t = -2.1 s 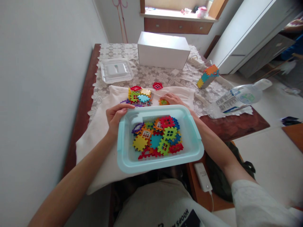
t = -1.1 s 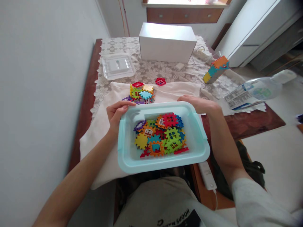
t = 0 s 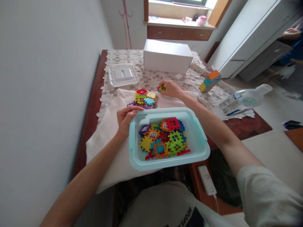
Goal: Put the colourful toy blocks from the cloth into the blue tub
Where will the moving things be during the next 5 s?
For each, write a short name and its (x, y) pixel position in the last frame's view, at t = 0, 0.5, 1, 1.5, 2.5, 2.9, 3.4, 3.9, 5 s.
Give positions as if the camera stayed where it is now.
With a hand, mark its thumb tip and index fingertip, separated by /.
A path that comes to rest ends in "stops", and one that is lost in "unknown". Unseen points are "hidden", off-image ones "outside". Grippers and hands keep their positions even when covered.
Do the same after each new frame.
green window block: (162, 88) (146, 135) stops
red window block: (165, 89) (165, 89) (162, 88) (164, 80) (158, 126) stops
teal gear block: (150, 101) (150, 101) (150, 101) (150, 101) (153, 105) (161, 105) (164, 104) (163, 103) (168, 101)
yellow square block: (151, 95) (151, 95) (151, 95) (151, 95) (151, 95) (159, 98) stops
right hand: (161, 93)/(161, 89) (166, 97)/(161, 99) (159, 92)/(160, 90) (159, 85)/(165, 82) (156, 112)/(152, 105) (161, 111)/(156, 103) (163, 105)/(161, 105) (160, 107)/(158, 100) (165, 104)/(161, 99)

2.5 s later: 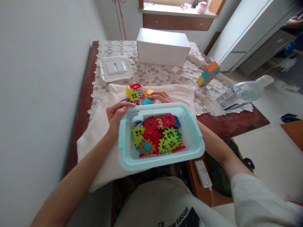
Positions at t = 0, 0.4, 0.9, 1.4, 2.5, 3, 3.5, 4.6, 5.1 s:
teal gear block: (147, 101) (156, 101) (159, 100) (158, 99) (164, 96) (163, 96) (162, 98) stops
yellow square block: (149, 92) (153, 93) (154, 94) (154, 94) (154, 94) (155, 97) (157, 99) hidden hidden
right hand: (151, 108)/(147, 101) (156, 107)/(151, 99) (158, 101)/(157, 100) (155, 103)/(154, 96) (160, 100)/(157, 94) (159, 99)/(156, 93) (158, 97)/(157, 97) (161, 101)/(160, 99) (162, 107)/(161, 102)

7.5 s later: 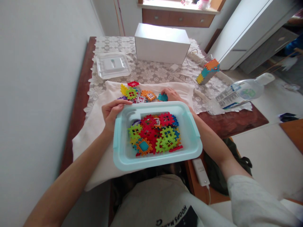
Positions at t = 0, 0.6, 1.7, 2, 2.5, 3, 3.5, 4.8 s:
teal gear block: (162, 98) (169, 83) (141, 115) stops
yellow square block: hidden (168, 87) (150, 120) stops
bunch of orange square blocks: (151, 96) (151, 96) (153, 99) (155, 96) (158, 96) (161, 91) (155, 127) (155, 127)
right hand: (159, 103)/(161, 97) (169, 89)/(170, 86) (154, 106)/(155, 99) (155, 100)/(155, 95) (156, 103)/(159, 98) (159, 96)/(163, 93) (184, 90)/(170, 100) (163, 97)/(160, 97)

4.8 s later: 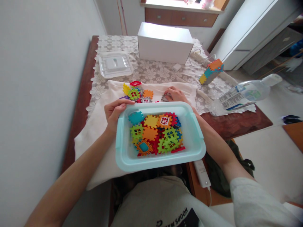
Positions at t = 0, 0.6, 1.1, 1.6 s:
right hand: (165, 97)/(162, 97) (163, 103)/(157, 95) (160, 107)/(155, 101) (159, 100)/(156, 91)

